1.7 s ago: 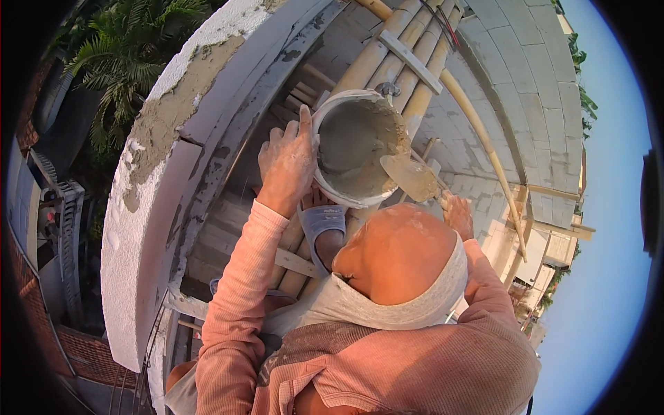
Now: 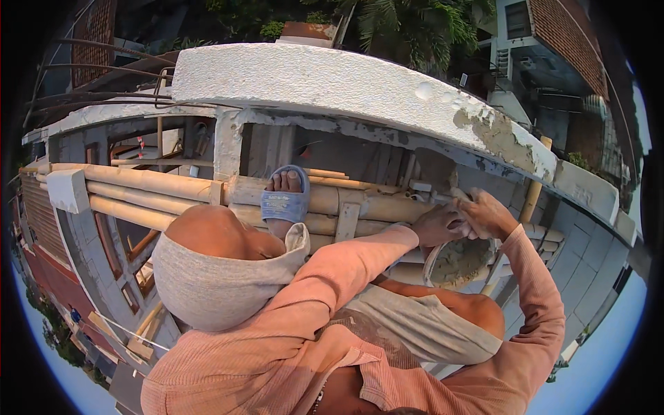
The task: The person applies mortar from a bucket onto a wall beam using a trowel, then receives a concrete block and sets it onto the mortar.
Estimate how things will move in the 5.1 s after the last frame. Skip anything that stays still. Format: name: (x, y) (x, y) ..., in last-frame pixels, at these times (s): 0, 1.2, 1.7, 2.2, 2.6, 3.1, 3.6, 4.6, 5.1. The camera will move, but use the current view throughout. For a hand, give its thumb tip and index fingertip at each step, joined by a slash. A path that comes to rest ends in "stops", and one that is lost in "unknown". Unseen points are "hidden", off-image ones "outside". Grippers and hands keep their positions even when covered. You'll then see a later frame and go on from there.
mortar bucket: (459, 259) (452, 264) (461, 259) (468, 262) (463, 257) (480, 258) stops
wooden-handled trowel: (441, 178) (266, 127) (504, 234) (464, 272) (461, 281) stops
yellow-handled hammer: (499, 257) (499, 257) (499, 257) (499, 257) (499, 257) (483, 249) (504, 269) (465, 409) outside
left hand: (463, 236)/(464, 223) (470, 232)/(465, 212) (467, 233)/(465, 218) (458, 226)/(461, 220) (452, 221)/(454, 216) (468, 206)/(463, 203) (463, 262)/(454, 252) (272, 361)/(237, 335) (277, 362)/(248, 349)
right hand: (456, 203)/(459, 206) (292, 166)/(300, 156) (516, 299)/(516, 277) (472, 291)/(468, 293) (484, 288)/(479, 295) (464, 250)/(461, 252) (495, 264)/(492, 270) (417, 382)/(426, 373) (396, 391)/(410, 385)

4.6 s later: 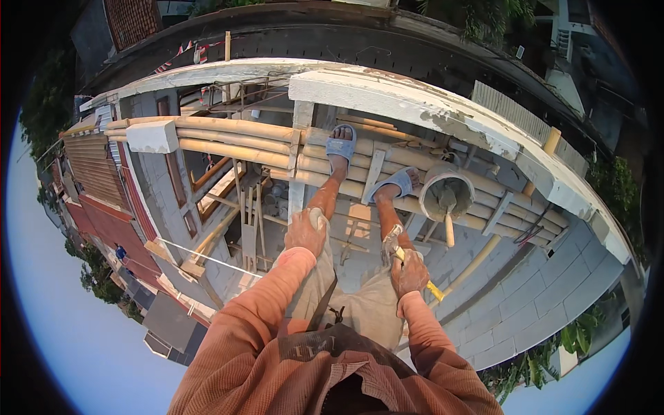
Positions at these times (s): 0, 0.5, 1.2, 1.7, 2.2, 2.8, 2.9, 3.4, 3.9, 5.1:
left hand: (325, 221)/(310, 209) (326, 227)/(312, 221) (325, 224)/(309, 219) (323, 224)/(308, 218) (323, 220)/(308, 215) (332, 231)/(314, 222) (334, 231)/(316, 222) (335, 230)/(317, 220) stops
right hand: (397, 257)/(404, 254) (384, 261)/(394, 261) (380, 257)/(390, 257) (377, 256)/(386, 253) (382, 252)/(389, 249) (382, 256)/(390, 253) (383, 256)/(391, 253) (385, 254)/(393, 252) stops

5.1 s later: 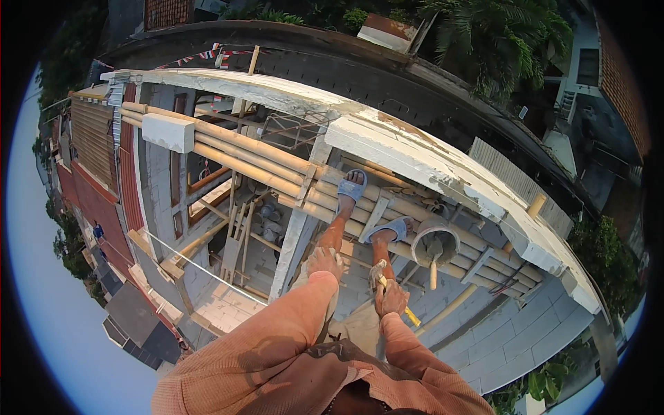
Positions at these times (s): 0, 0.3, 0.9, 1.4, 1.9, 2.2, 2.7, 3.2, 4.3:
yellow-handled hammer: (393, 295) (393, 292) (387, 292) (396, 261) (409, 244) (396, 239) (396, 234) (397, 233) (391, 231)
left hand: (339, 257)/(324, 249) (339, 261)/(325, 248) (335, 262)/(323, 249) (334, 258)/(324, 246) (258, 179)/(250, 174) (254, 129)/(249, 115) (252, 119)/(244, 115) (250, 120)/(245, 118) (258, 116)/(257, 111)
right hand: (380, 286)/(386, 285) (381, 286)/(388, 285) (376, 284)/(383, 284) (394, 267)/(401, 266) (405, 254)/(407, 253) (394, 247)/(394, 247) (392, 239)/(393, 241) (390, 238)/(390, 239) (386, 238)/(389, 238)

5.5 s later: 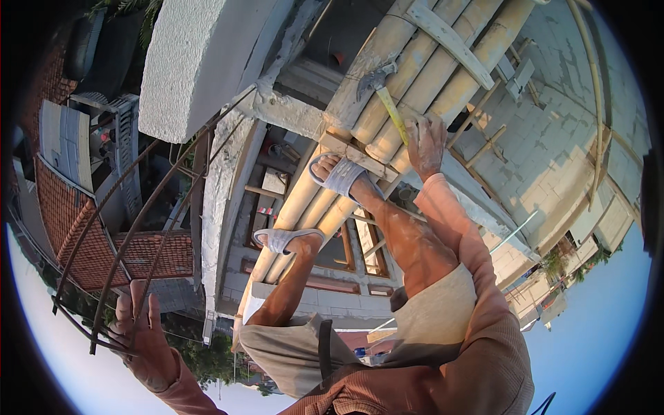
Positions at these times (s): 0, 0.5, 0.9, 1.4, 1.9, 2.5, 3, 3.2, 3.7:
mortar bucket: outside outside outside (495, 44) (481, 79) (482, 81) (410, 127) (301, 196) (259, 210)
wooden-handled trowel: hidden hidden hidden hidden hidden (515, 58) (505, 73) (367, 110) (285, 164)
right hand: (409, 124)/(415, 113) (554, 2)/outside unknown

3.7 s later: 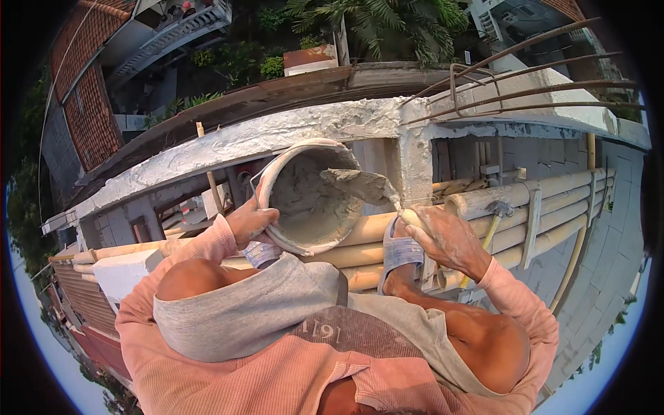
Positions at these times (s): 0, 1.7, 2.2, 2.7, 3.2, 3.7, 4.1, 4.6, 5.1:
mortar bucket: (309, 197) (295, 190) (297, 193) (294, 191) (296, 193) (296, 193) (298, 192) (298, 193) (305, 209)
wooden-handled trowel: (376, 192) (335, 188) (390, 101) (395, 75) (370, 103) (417, 74) (373, 102) (388, 82) (354, 108)
left hand: (278, 219)/(276, 184) (270, 228)/(278, 219) (270, 236)/(273, 221) (269, 236)/(272, 221) (272, 237)/(275, 222) (273, 236)/(277, 222) (273, 235)/(275, 219) (272, 237)/(272, 221) (267, 259)/(268, 255)
right hand: (412, 234)/(415, 210) (380, 220)/(374, 224) (401, 176)/(417, 155) (386, 141)/(402, 128) (382, 145)/(396, 137) (383, 136)/(401, 123) (387, 138)/(401, 131) (391, 138)/(393, 141) (370, 154)/(374, 156)

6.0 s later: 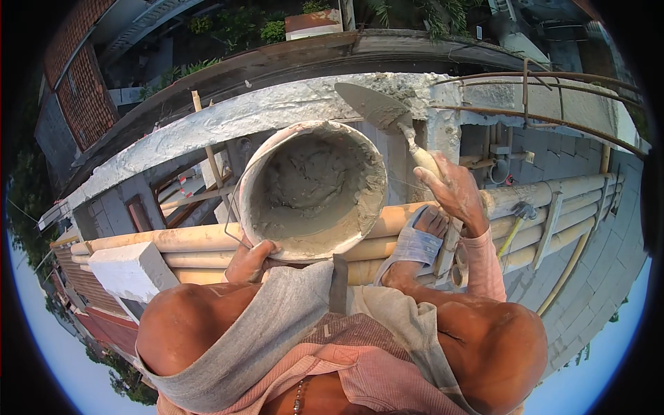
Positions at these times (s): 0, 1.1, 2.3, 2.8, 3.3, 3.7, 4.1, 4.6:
mortar bucket: (312, 190) (312, 177) (304, 177) (312, 185) (308, 179) (307, 177) (315, 189) (309, 181)
wooden-handled trowel: (388, 116) (340, 209) (367, 96) (375, 178) (335, 220) (342, 191) (367, 94) (417, 86)
left hand: (272, 245)/(269, 225) (274, 223)/(270, 193) (260, 226)/(260, 206) (272, 229)/(267, 180) (278, 225)/(269, 184) (274, 227)/(267, 195) (278, 236)/(274, 186) (269, 228)/(261, 191)
right hand: (419, 174)/(426, 160) (397, 218)/(394, 212) (396, 156)/(397, 125) (409, 226)/(407, 197) (382, 256)/(374, 226) (421, 231)/(404, 214) (416, 154)/(404, 120) (443, 146)/(445, 113)

